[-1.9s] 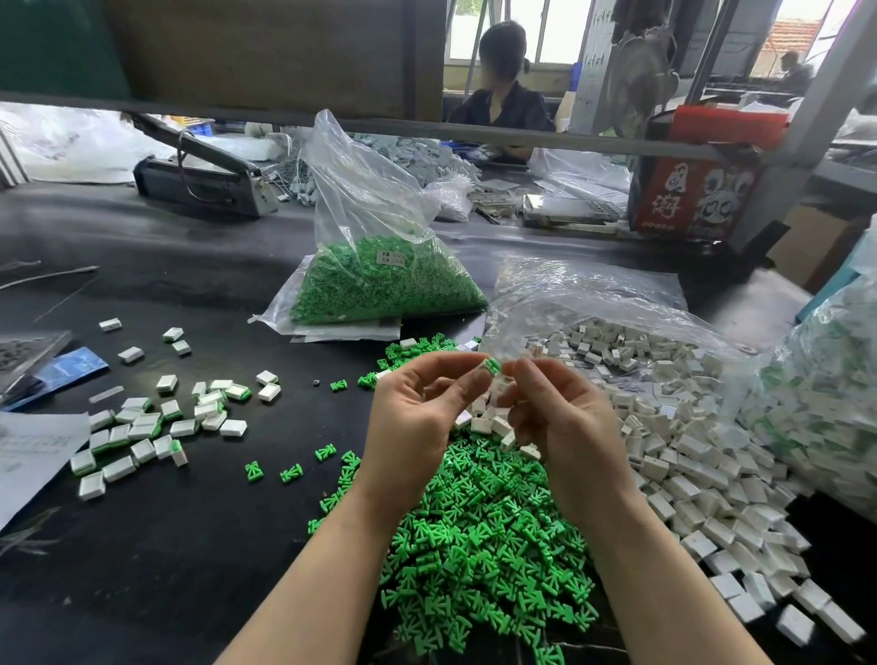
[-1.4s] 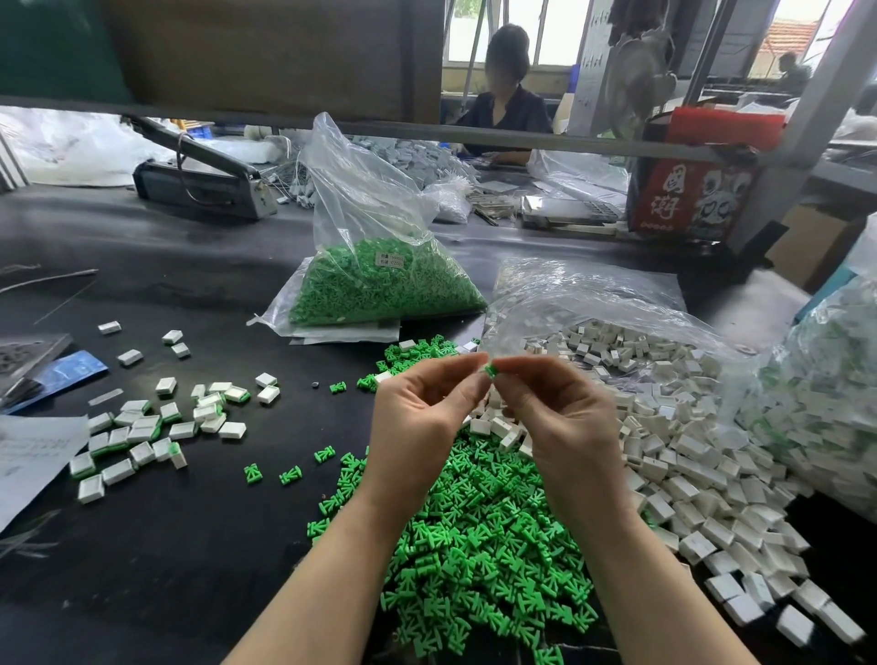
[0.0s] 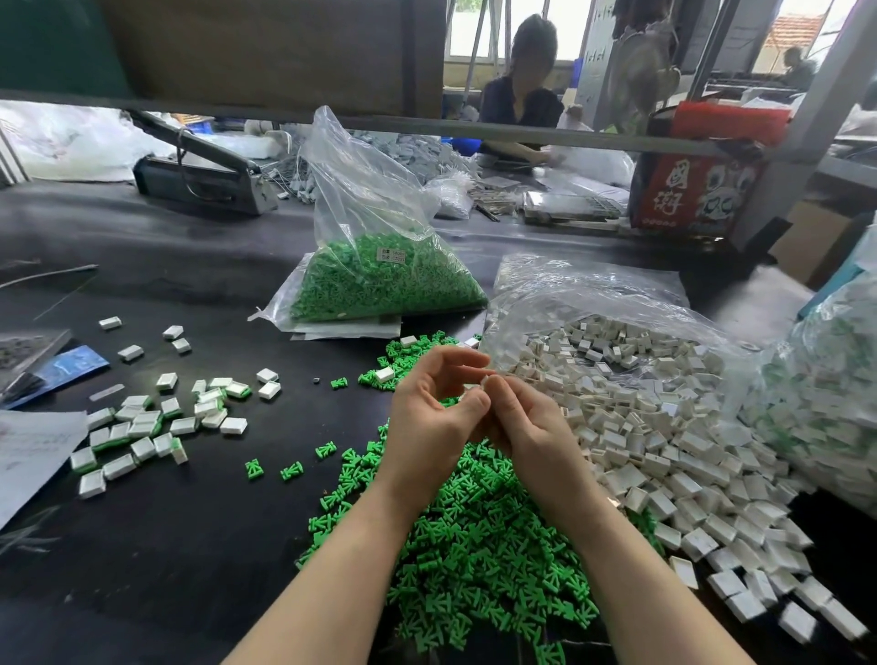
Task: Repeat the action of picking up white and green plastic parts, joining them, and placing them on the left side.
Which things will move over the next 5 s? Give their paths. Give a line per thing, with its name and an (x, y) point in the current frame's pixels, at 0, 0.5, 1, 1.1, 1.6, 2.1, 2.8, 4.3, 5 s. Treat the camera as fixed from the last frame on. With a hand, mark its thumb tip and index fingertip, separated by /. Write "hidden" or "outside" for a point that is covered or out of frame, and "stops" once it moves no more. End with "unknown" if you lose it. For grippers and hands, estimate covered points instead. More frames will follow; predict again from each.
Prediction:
white plastic cap: (476, 387) (485, 382) (488, 381) (489, 380) (489, 380) (489, 380) (492, 370) (251, 372) (275, 349)
white plastic cap: hidden hidden hidden hidden hidden hidden hidden (501, 425) (474, 394)
left hand: (484, 392)/(487, 364) (492, 391)/(482, 379) (492, 393)/(474, 382) (493, 392)/(475, 382) (493, 393)/(476, 383) (495, 393)/(477, 383) (485, 374)/(471, 367) (249, 369)/(263, 368) (480, 404)/(480, 404)
right hand: (486, 379)/(456, 390) (492, 376)/(468, 397) (494, 374)/(463, 386) (494, 375)/(463, 385) (493, 375)/(462, 382) (498, 374)/(464, 388) (499, 380)/(465, 399) (496, 413)/(500, 407) (474, 414)/(470, 398)

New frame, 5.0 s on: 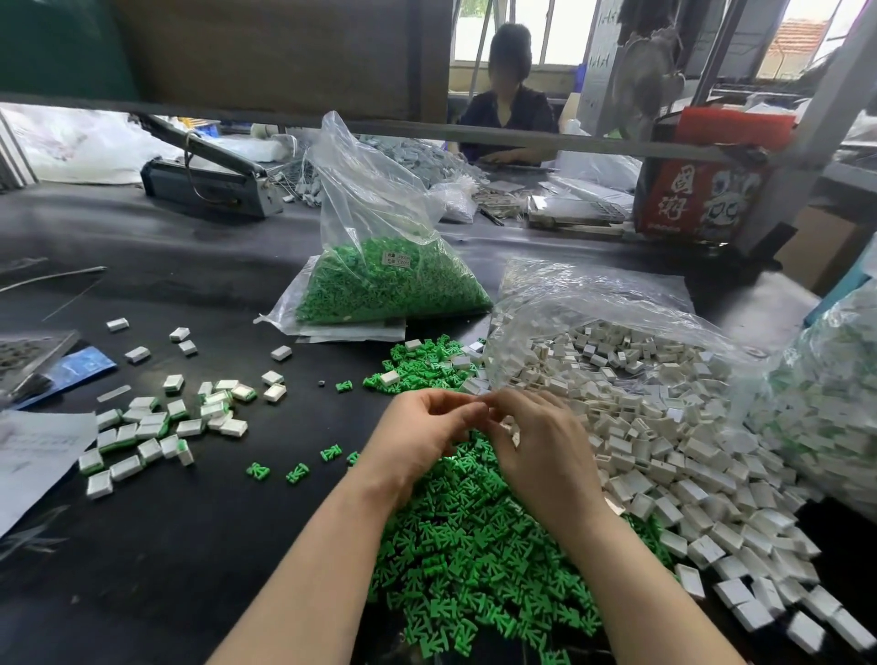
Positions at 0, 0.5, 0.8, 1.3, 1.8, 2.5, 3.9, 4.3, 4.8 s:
white plastic cap: (480, 399) (458, 373) (459, 371) (479, 392) (475, 376) (499, 386) (502, 383) (495, 381) (491, 394)
left hand: (485, 409)/(485, 408) (454, 384)/(459, 367) (448, 387)/(451, 376) (463, 379)/(473, 393) (469, 378)/(473, 364) (502, 391)/(500, 381) (507, 392)/(503, 382) (499, 392)/(496, 381) (490, 400)/(494, 388)
right hand: (480, 418)/(475, 402) (447, 462)/(448, 444) (462, 457)/(467, 452) (486, 406)/(472, 373) (510, 392)/(504, 371) (525, 380)/(518, 372) (521, 376)/(516, 380) (510, 378)/(511, 381) (500, 393)/(506, 402)

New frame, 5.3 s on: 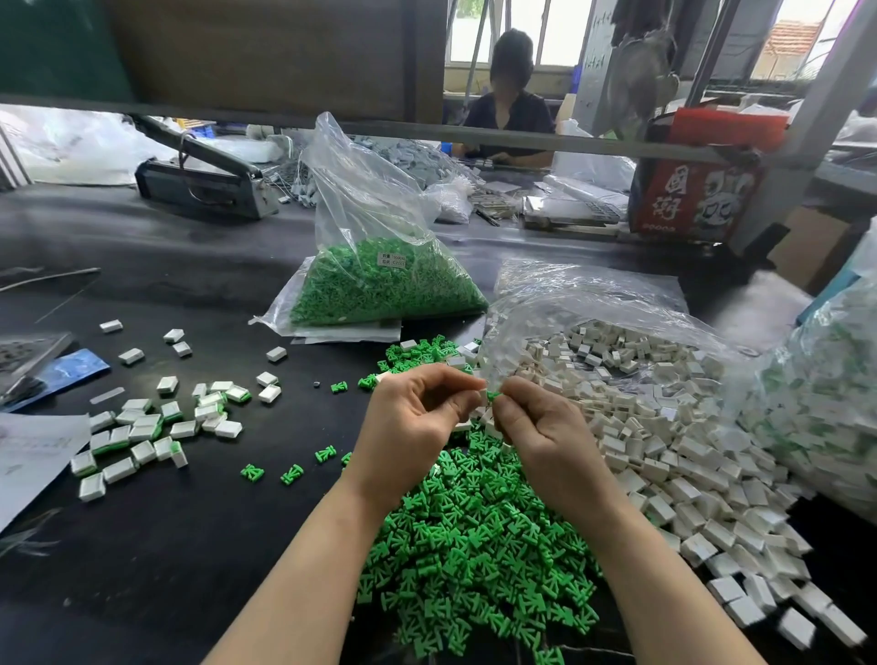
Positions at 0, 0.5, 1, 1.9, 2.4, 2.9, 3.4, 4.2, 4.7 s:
white plastic cap: hidden hidden hidden (482, 389) (486, 396) (490, 411) (486, 417) (483, 434) (471, 411)
green plastic clip: (491, 396) (490, 405) (492, 388) (493, 387) (494, 397) (494, 414) (489, 426) (485, 444) (474, 417)
left hand: (477, 398)/(486, 387) (476, 405)/(487, 397) (485, 383)/(483, 384) (477, 383)/(476, 409) (489, 389)/(502, 395) (489, 402)/(488, 429) (483, 418)/(488, 439) (485, 437)/(462, 454) (469, 410)/(443, 435)
right hand: (493, 400)/(502, 429) (489, 409)/(501, 437) (494, 387)/(499, 423) (502, 384)/(505, 421) (497, 396)/(509, 430) (497, 416)/(512, 444) (492, 431)/(502, 456) (484, 445)/(492, 470) (471, 410)/(484, 448)

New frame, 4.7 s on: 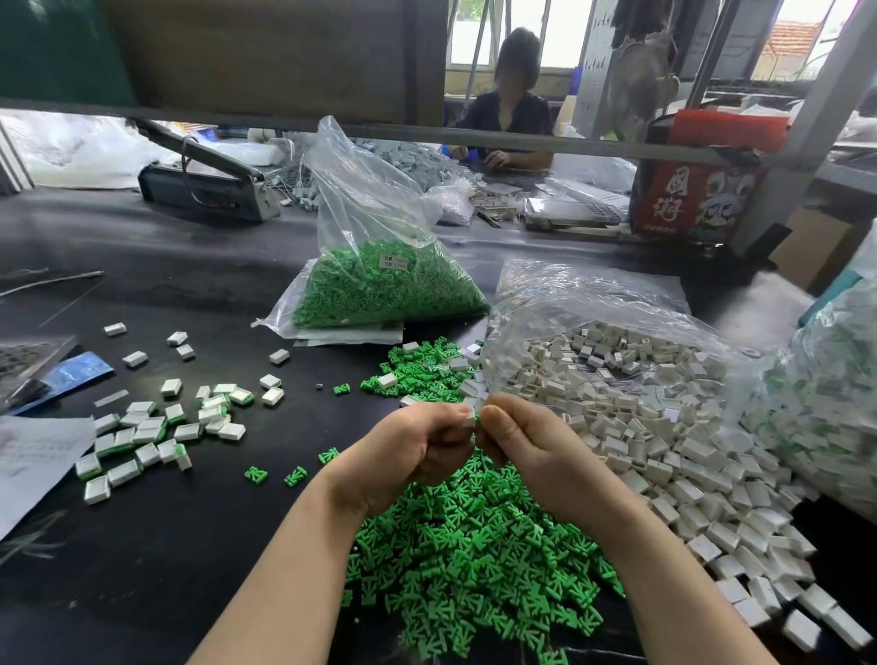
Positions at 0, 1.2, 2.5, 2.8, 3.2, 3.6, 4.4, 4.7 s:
green plastic clip: (477, 418) (501, 383) (499, 388) (496, 398) (497, 387) (498, 383) (493, 404) (487, 406)
left hand: (472, 411)/(446, 437) (491, 383)/(494, 413) (488, 388)/(503, 415) (489, 393)/(498, 424) (491, 384)/(490, 414) (494, 383)/(503, 404) (491, 398)/(490, 422) (482, 401)/(479, 430)
right hand: (475, 411)/(488, 449) (503, 380)/(497, 405) (509, 383)/(507, 424) (500, 393)/(510, 428) (499, 382)/(497, 419) (506, 379)/(493, 415) (495, 403)/(506, 437) (483, 401)/(490, 447)

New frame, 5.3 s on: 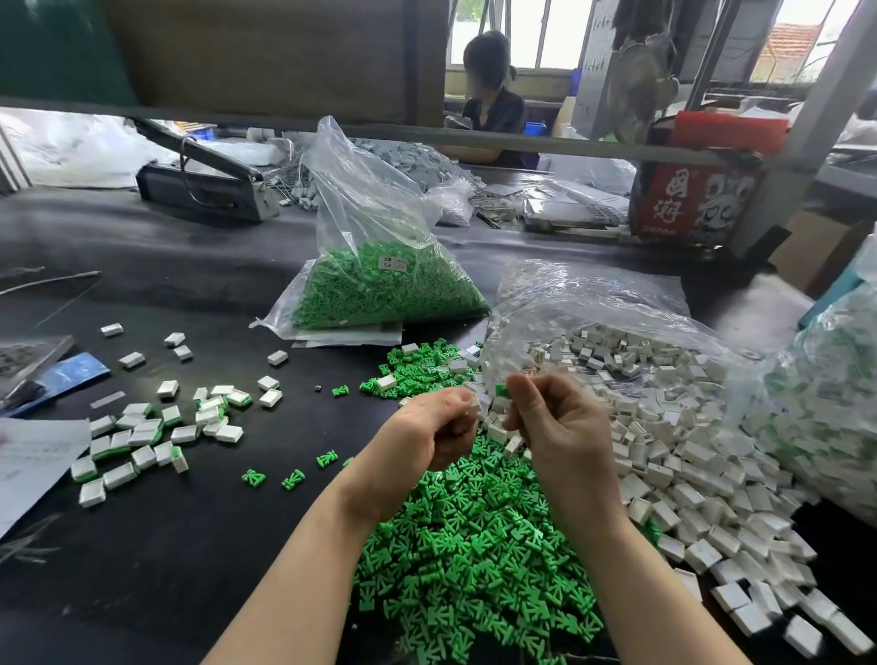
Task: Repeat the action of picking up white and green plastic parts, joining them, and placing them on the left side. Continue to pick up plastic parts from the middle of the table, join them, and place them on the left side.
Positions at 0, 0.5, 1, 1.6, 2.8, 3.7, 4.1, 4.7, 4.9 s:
white plastic cap: (476, 404) (487, 394) hidden hidden hidden hidden hidden (473, 384) (480, 391)
left hand: (468, 395)/(453, 432) (489, 395)/(483, 421) (489, 396)/(480, 427) (494, 405)/(479, 435) (481, 393)/(475, 428) (450, 378)/(456, 385) (452, 377)/(459, 381) (464, 381)/(482, 403) (478, 395)/(482, 424)
right hand: (514, 379)/(505, 403) (509, 377)/(503, 411) (499, 386)/(501, 418) (493, 395)/(503, 424) (487, 392)/(489, 418) (450, 584)/(437, 556) (459, 464)/(460, 459) (506, 398)/(501, 377) (508, 393)/(502, 378)

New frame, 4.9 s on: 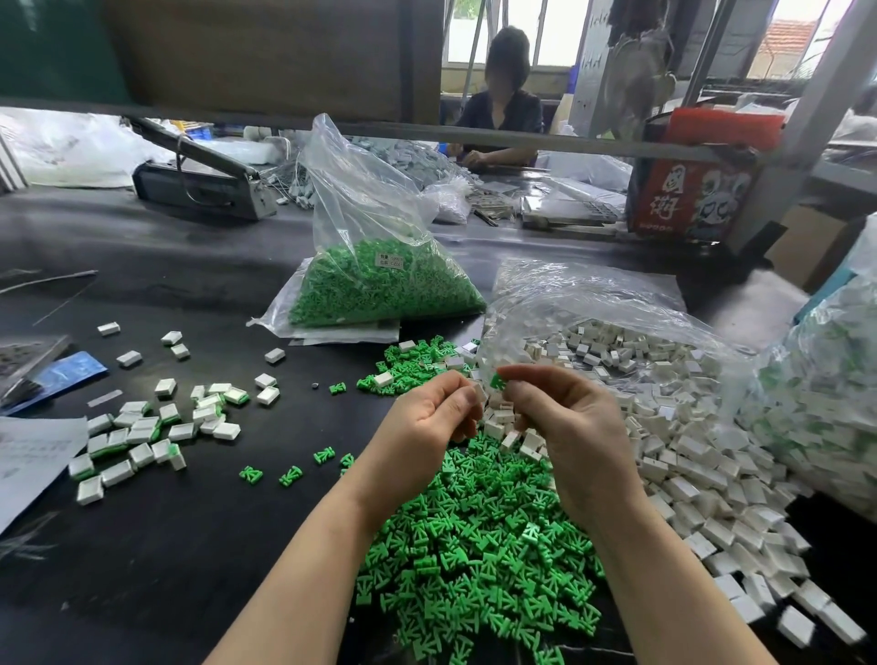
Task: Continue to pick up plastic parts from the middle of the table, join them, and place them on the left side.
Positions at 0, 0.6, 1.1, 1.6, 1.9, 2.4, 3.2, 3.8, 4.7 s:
green plastic clip: (497, 383) (488, 395) hidden hidden hidden (499, 394) (491, 402) stops
left hand: (474, 391)/(478, 420) (482, 399)/(474, 426) (479, 389)/(465, 418) (481, 402)/(468, 427) (483, 409)/(467, 432) (491, 393)/(484, 428) (485, 394)/(490, 421) (485, 390)/(490, 419) (490, 379)/(492, 413)
right hand: (504, 388)/(497, 374) (493, 405)/(488, 387) (488, 386)/(486, 426) (484, 400)/(492, 435) (483, 407)/(503, 443) (501, 391)/(514, 430) (493, 391)/(511, 432) (488, 384)/(489, 426) (493, 378)/(480, 416)

